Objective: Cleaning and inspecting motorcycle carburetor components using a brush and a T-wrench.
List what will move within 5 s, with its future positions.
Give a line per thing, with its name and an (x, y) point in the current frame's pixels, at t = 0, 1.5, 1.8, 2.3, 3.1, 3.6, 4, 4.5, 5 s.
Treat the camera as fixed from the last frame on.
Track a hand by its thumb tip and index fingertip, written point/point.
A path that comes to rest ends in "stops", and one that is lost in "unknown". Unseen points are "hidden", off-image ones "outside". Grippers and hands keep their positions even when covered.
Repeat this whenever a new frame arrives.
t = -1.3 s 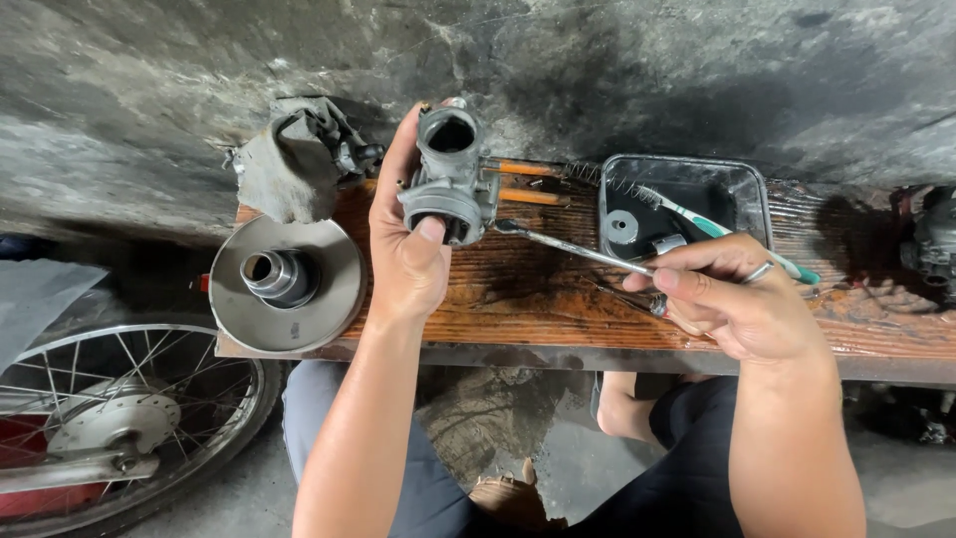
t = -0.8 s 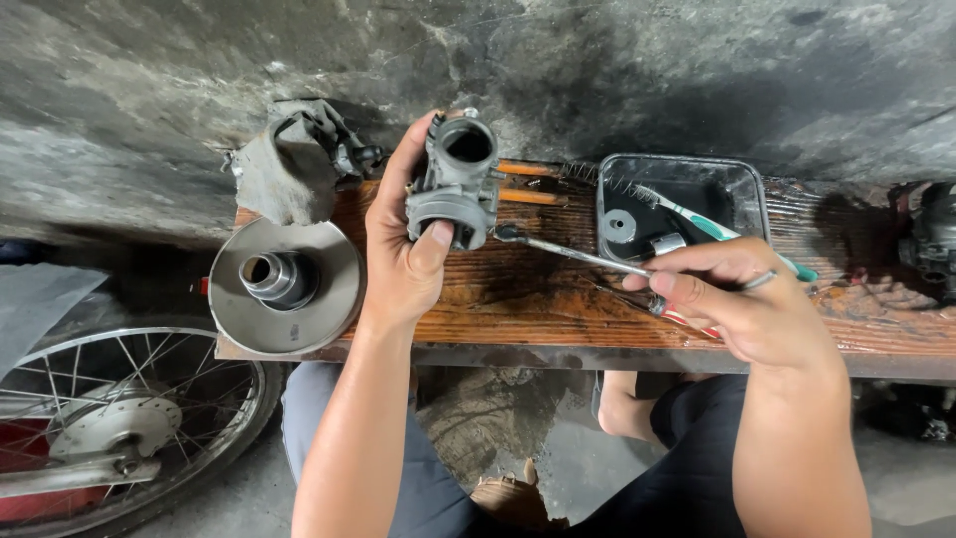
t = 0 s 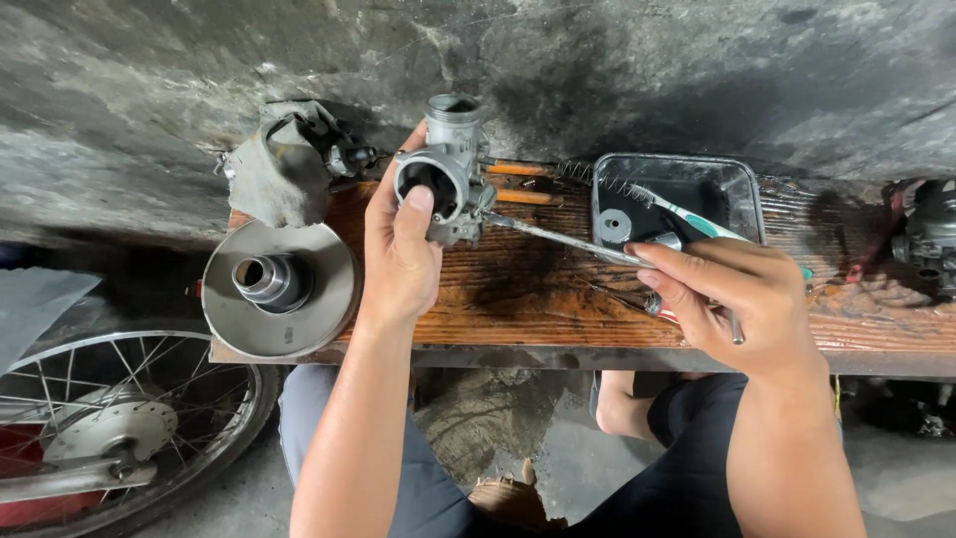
silver metal carburetor: (447, 173) (466, 185) (472, 196) (475, 176) (411, 205) (410, 203) (426, 210) (439, 215) (439, 210)
metal T-wrench: (612, 254) (640, 264) (640, 272) (643, 252) (595, 284) (591, 273) (599, 277) (593, 294) (592, 295)
left hand: (424, 191)/(431, 132) (470, 252)/(435, 127) (474, 271)/(451, 132) (484, 236)/(450, 126) (368, 238)/(387, 150) (379, 231)/(392, 152) (407, 238)/(413, 160) (434, 249)/(443, 172) (428, 237)/(438, 170)
right hand: (650, 276)/(641, 247) (698, 276)/(670, 274) (690, 290)/(668, 278) (693, 272)/(666, 265) (641, 299)/(614, 293) (634, 289)/(609, 283) (635, 289)/(610, 285) (607, 315)/(601, 296) (622, 311)/(606, 298)

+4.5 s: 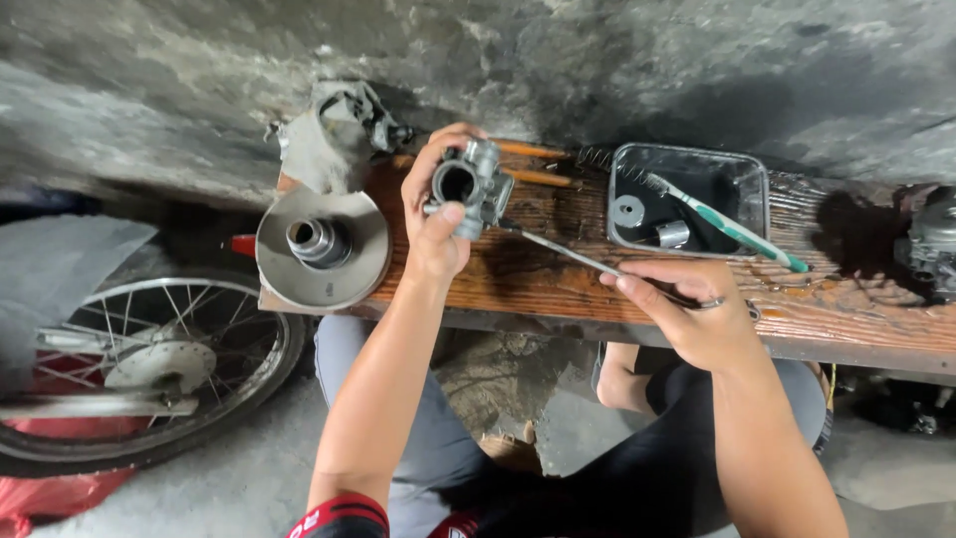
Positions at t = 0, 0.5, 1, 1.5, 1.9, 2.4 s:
silver metal carburetor: (469, 187) (469, 182) (464, 176) stops
metal T-wrench: (605, 269) (604, 270) (604, 253) (604, 231) (610, 226) (620, 221)
left hand: (463, 217)/(475, 147) (459, 206)/(470, 145) (459, 189)/(456, 135) (442, 183)/(437, 127) (448, 187)/(440, 130) (450, 189)/(441, 131)
right hand: (617, 289)/(613, 272) (632, 286)/(617, 272) (610, 268)/(613, 244) (632, 229)/(656, 202) (642, 228)/(654, 210) (735, 219)/(813, 171)

